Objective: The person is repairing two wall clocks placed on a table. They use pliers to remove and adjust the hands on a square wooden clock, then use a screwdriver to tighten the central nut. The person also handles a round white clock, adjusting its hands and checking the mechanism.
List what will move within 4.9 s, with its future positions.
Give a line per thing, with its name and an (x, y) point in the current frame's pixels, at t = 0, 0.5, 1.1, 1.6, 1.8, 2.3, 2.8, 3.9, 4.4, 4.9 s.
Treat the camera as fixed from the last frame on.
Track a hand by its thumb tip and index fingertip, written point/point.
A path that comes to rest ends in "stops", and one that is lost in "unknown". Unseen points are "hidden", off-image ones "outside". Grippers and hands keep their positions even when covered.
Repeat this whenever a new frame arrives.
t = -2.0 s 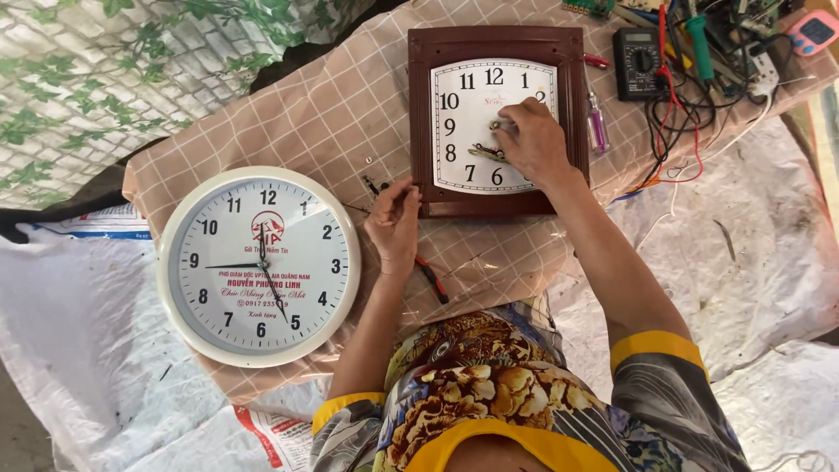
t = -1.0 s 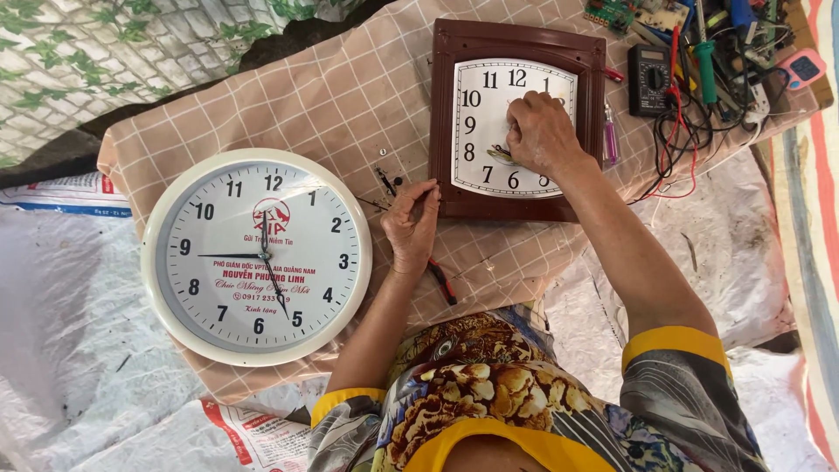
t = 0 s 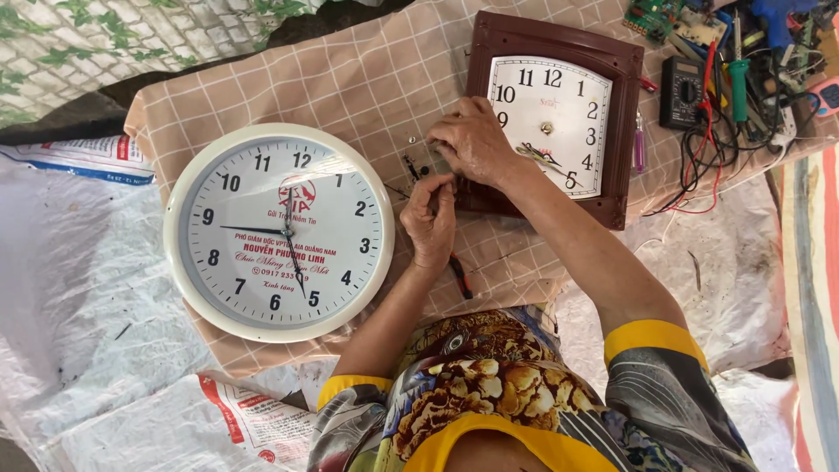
left hand: (439, 183)/(445, 174) (443, 179)/(427, 157) (448, 182)/(441, 161) (452, 187)/(449, 167) (455, 187)/(451, 167) (454, 184)/(453, 168) stops
right hand: (438, 151)/(434, 143) (454, 183)/(446, 174) (479, 166)/(480, 160) (555, 122)/(551, 118) (543, 128)/(540, 122) (555, 118)/(550, 122) (558, 126)/(552, 116) (555, 131)/(552, 127) (563, 133)/(553, 127) (555, 143)/(546, 138)

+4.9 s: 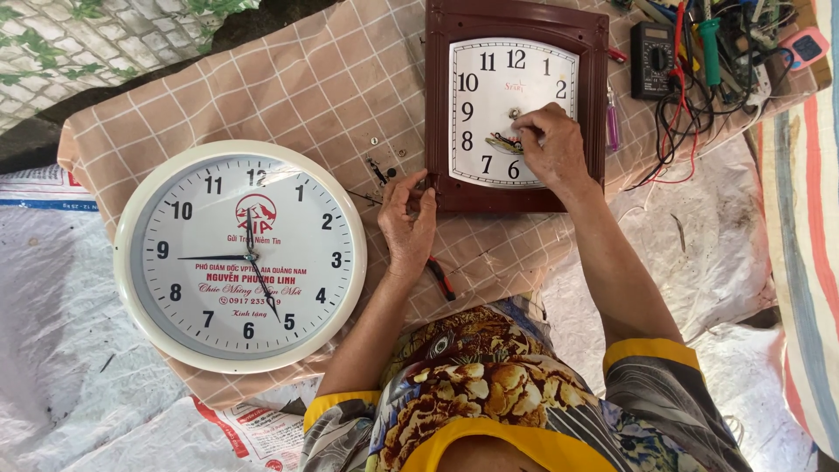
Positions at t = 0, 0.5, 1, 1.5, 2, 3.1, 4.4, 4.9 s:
right hand: (524, 128)/(514, 125) (533, 122)/(519, 114) (537, 120)/(525, 106) (531, 120)/(521, 108) stops

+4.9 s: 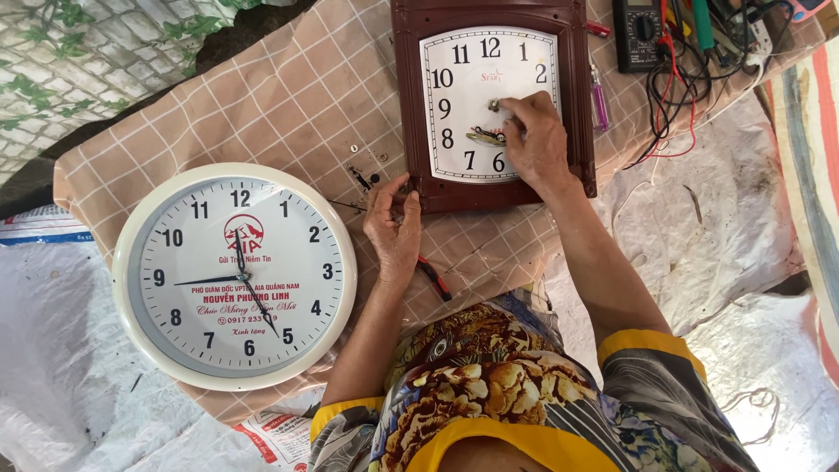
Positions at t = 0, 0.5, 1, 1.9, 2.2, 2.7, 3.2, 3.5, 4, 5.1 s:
right hand: (513, 121)/(501, 105) (508, 124)/(494, 112) (508, 126)/(495, 114) (503, 112)/(500, 103) (498, 110)/(499, 105) (498, 106)/(503, 97) (492, 105)/(501, 98) (495, 104)/(503, 97) (493, 105)/(502, 96) (507, 103)/(499, 100)

